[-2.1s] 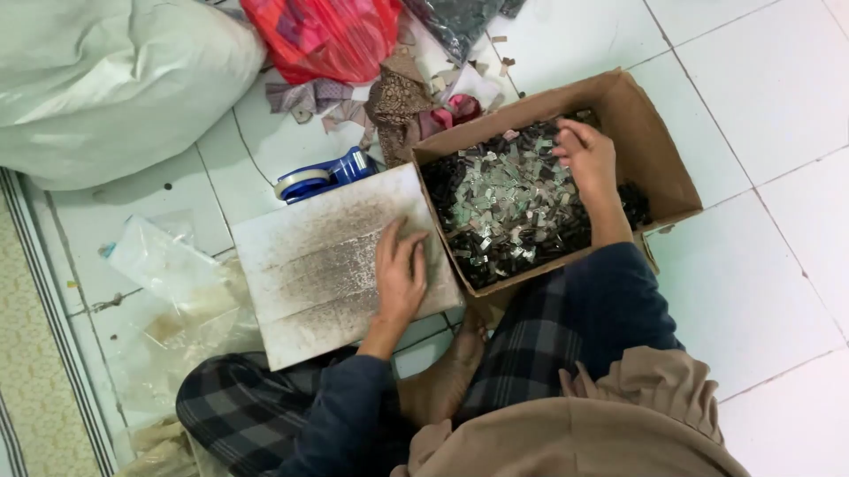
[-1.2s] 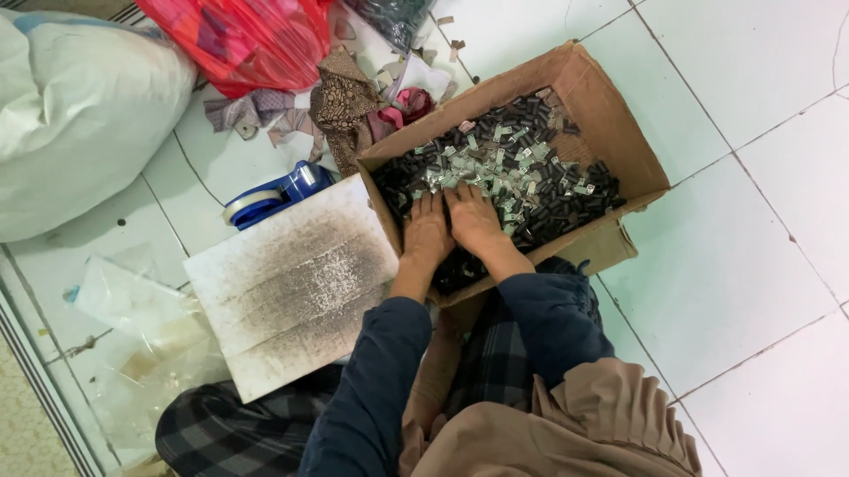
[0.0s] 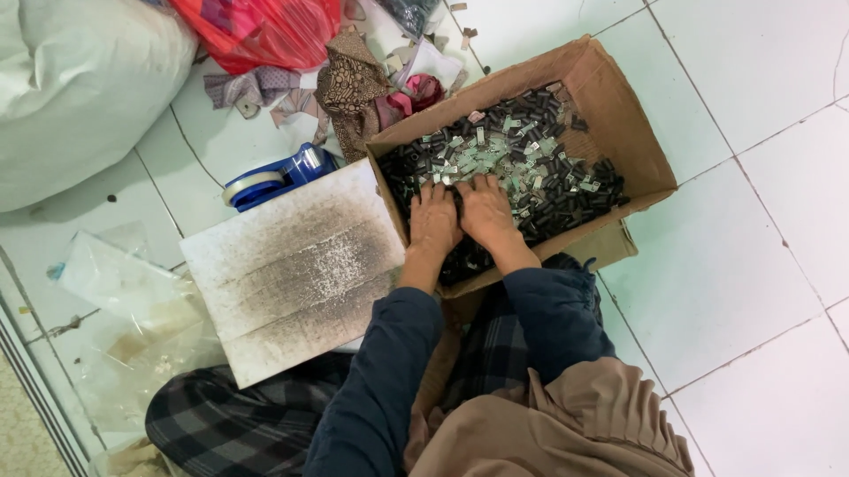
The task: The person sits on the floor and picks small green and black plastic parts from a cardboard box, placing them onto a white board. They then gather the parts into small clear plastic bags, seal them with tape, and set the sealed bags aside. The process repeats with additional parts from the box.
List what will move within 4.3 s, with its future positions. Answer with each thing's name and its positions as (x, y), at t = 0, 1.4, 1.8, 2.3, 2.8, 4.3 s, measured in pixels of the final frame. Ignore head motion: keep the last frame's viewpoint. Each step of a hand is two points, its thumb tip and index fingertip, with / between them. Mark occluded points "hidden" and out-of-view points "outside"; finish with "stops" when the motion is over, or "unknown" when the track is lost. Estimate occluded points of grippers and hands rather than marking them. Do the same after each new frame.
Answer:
left hand: (453, 222)/(449, 199) (464, 219)/(454, 187) (468, 196)/(466, 179) (451, 182)/(452, 164) (455, 183)/(448, 164) (455, 185)/(457, 163)
right hand: (464, 202)/(458, 186) (468, 197)/(469, 167) (466, 182)/(459, 157) (488, 178)/(473, 154) (469, 185)/(463, 155) (473, 170)/(469, 162)

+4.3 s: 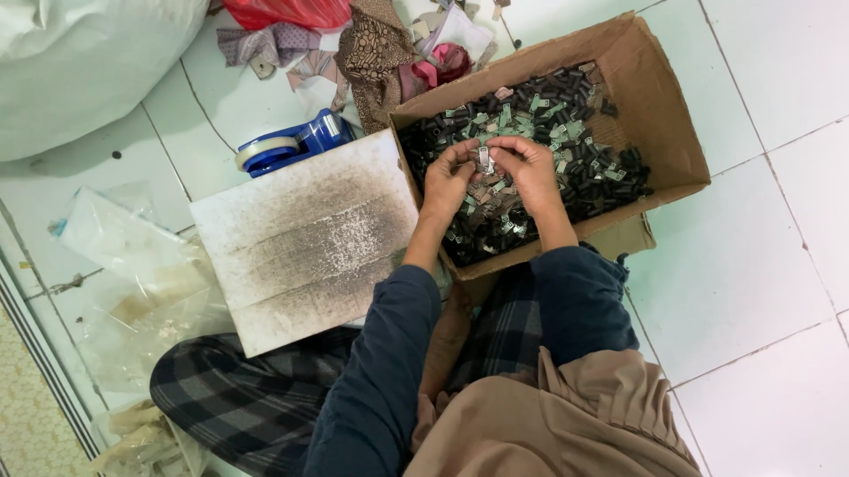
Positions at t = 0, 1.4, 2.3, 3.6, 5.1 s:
bunch of small green plastic parts: (484, 159) (317, 224) (299, 245) stops
second bunch of small green plastic parts: hidden hidden (495, 165) (489, 162) (471, 169)
left hand: (471, 164)/(475, 142) (294, 252)/(285, 229) (462, 194)/(461, 180) (474, 162)/(476, 157) (452, 174)/(457, 161)
right hand: (492, 150)/(489, 141) (307, 235)/(297, 221) (498, 171)/(495, 159) (492, 172)/(490, 156) (467, 176)/(463, 168)

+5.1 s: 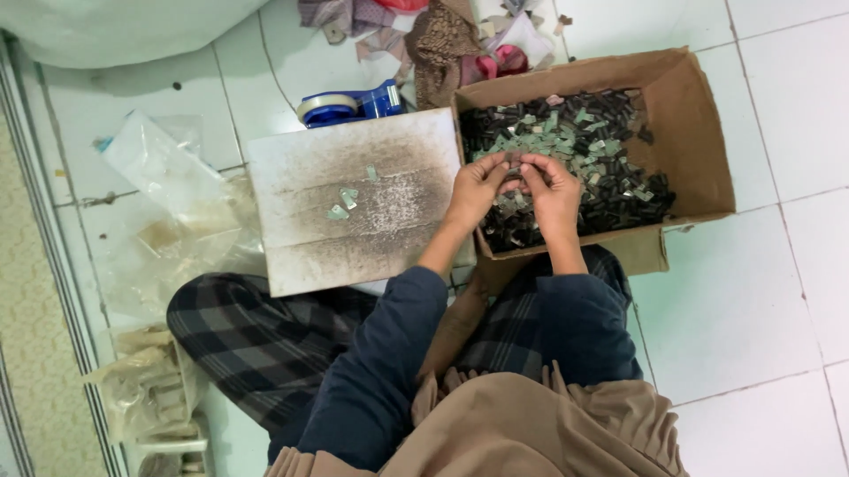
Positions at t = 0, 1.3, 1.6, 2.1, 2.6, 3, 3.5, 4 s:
second bunch of small green plastic parts: (515, 170) (356, 216) hidden hidden hidden hidden hidden hidden
third bunch of small green plastic parts: hidden hidden hidden (522, 186) (533, 168) (536, 177) stops
left hand: (509, 163)/(516, 153) (499, 196)/(500, 177) (502, 193)/(503, 182) (502, 202)/(506, 196) (521, 161)/(521, 159) (525, 170)/(527, 164) (532, 178)/(530, 157) (524, 178)/(533, 159)
right hand: (527, 165)/(525, 156) (518, 200)/(524, 169) (519, 198)/(519, 186) (532, 177)/(525, 172) (543, 170)/(545, 161) (549, 168)/(546, 161) (540, 175)/(543, 155) (545, 180)/(542, 154)

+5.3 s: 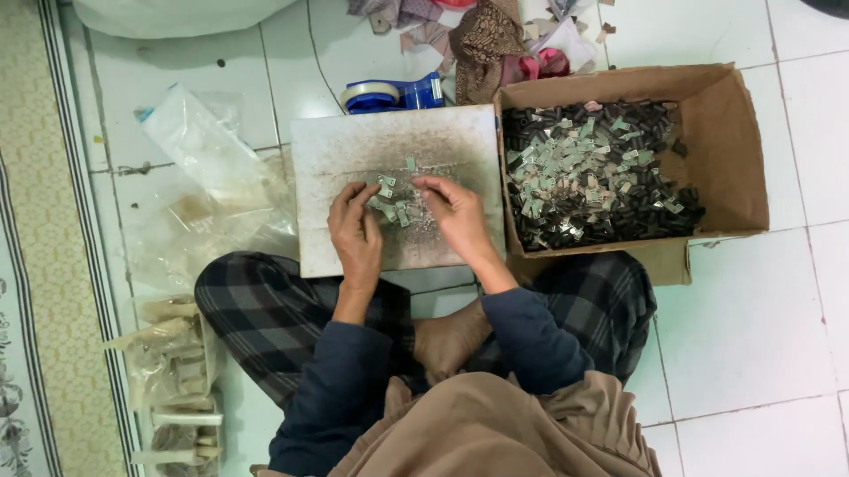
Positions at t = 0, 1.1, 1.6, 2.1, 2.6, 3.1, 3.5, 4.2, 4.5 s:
left hand: (361, 208)/(377, 185) (528, 190)/(531, 171) (528, 193)/(529, 172) (554, 157)/(556, 152) (556, 148)/(553, 150) (557, 149)/(554, 155) (560, 154)/(558, 159) (550, 128)/(562, 138) (543, 123)/(556, 129)
right hand: (425, 192)/(414, 181) (545, 184)/(545, 163) (547, 187)/(543, 168) (565, 162)/(563, 150) (580, 160)/(575, 144) (583, 158)/(579, 145) (570, 157)/(572, 147) (578, 155)/(581, 145) (569, 161)/(572, 148)

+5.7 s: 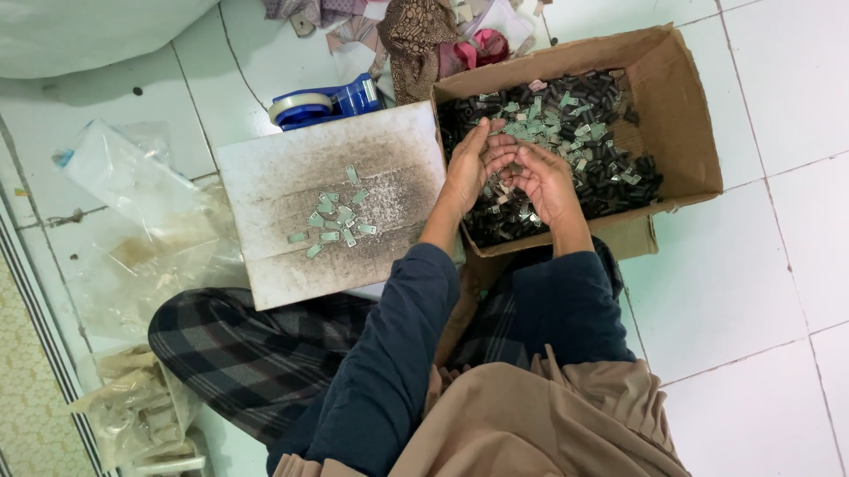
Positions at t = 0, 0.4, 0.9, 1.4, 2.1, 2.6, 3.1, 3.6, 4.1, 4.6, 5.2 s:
fourth bunch of small green plastic parts: (512, 159) (527, 159) (523, 157) (423, 188) hidden hidden hidden hidden hidden hidden hidden
small clear plastic bag: hidden hidden hidden hidden hidden (223, 214) (243, 202) (110, 247) (15, 295) (136, 297) (257, 291)
left hand: (485, 119)/(503, 121) (499, 191)/(500, 176) (513, 162)/(508, 158) (409, 195)/(404, 187) (316, 245)/(311, 220) (208, 243)/(207, 230) (238, 198)/(223, 190) (91, 219)/(84, 215) outside outside (291, 318)/(267, 280)
right hand: (518, 150)/(510, 142) (531, 146)/(529, 137) (533, 144)/(532, 134) (430, 184)/(430, 159) (354, 220)/(326, 204) (216, 268)/(205, 268) (214, 270)/(203, 271) (218, 266)/(212, 266) (179, 309)/(163, 253) (253, 301)/(246, 287) (288, 290)/(304, 294)

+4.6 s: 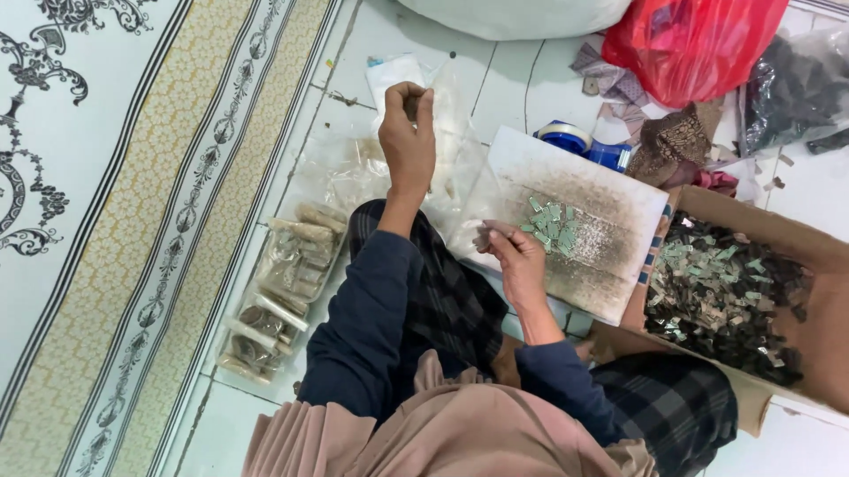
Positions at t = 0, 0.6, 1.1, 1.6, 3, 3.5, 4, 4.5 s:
bunch of small green plastic parts: (552, 227) (552, 227) (552, 227) (547, 223) (565, 228) (575, 232) hidden hidden
small clear plastic bag: (460, 179) (480, 230) (482, 223) (482, 210) (535, 188) (551, 206) (564, 186) (564, 224)
left hand: (427, 95)/(423, 96) (493, 264)/(499, 228) (475, 242)/(487, 223) (483, 225)/(486, 219) (515, 187)/(523, 177) (537, 203)/(543, 194) (531, 189)/(540, 171) (544, 205)/(550, 196)
right hand: (491, 234)/(487, 222) (487, 245)/(492, 255) (499, 247)/(513, 257) (542, 233)/(547, 223) (525, 233)/(518, 230) (598, 218)/(604, 202) (581, 208)/(583, 187) (552, 222)/(563, 210)

